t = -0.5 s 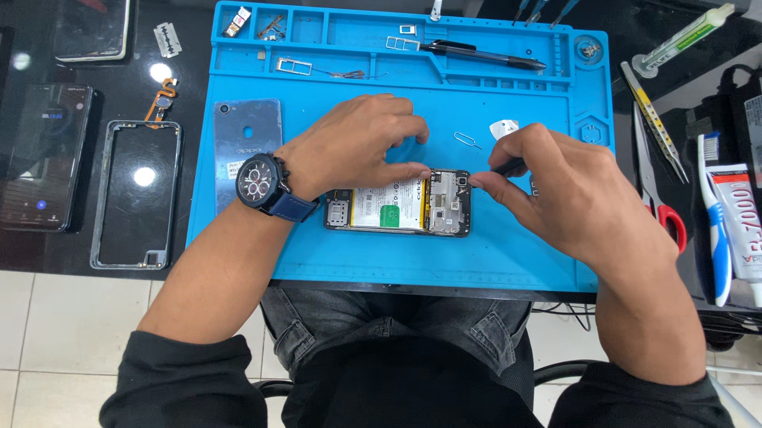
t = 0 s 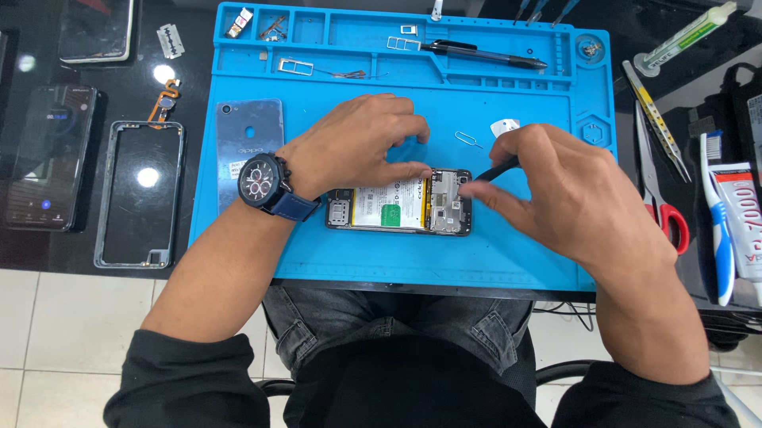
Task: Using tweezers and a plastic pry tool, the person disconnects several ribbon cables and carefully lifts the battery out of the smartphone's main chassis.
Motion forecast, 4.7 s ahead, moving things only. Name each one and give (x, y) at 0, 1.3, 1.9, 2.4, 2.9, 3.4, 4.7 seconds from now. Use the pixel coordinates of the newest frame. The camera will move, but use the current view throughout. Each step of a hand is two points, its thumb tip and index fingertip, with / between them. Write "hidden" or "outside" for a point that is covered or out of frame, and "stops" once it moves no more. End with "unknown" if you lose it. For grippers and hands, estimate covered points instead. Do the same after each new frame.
black precision screwdriver with pink cap: (500, 169) (506, 172) (507, 171) (512, 168) (519, 162) hidden (608, 99)
left hand: (427, 178)/(420, 146) (427, 177)/(420, 146) (433, 177)/(437, 158) (446, 193)/(454, 177) (461, 192)/(454, 184) (509, 150)/(487, 153) (480, 160)/(479, 137)
right hand: (471, 197)/(508, 158) (486, 190)/(500, 164) (485, 190)/(497, 160) (489, 183)/(508, 158) (494, 173)/(526, 146) (716, 23)/outside (565, 105)/(672, 51)

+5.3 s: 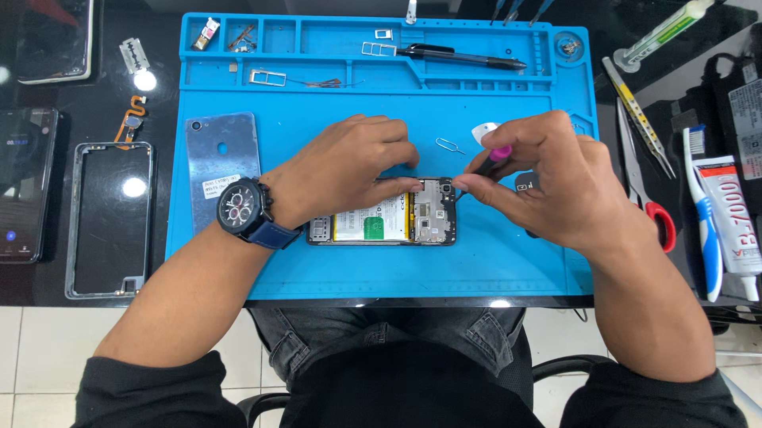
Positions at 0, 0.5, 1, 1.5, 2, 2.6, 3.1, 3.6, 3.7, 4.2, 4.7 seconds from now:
right hand: (465, 188)/(500, 142) (459, 191)/(508, 138) (474, 187)/(490, 150) (461, 194)/(469, 144) (467, 200)/(475, 145) (467, 205)/(480, 155) (464, 207)/(483, 152) (470, 205)/(481, 170) (461, 205)/(488, 156) stops

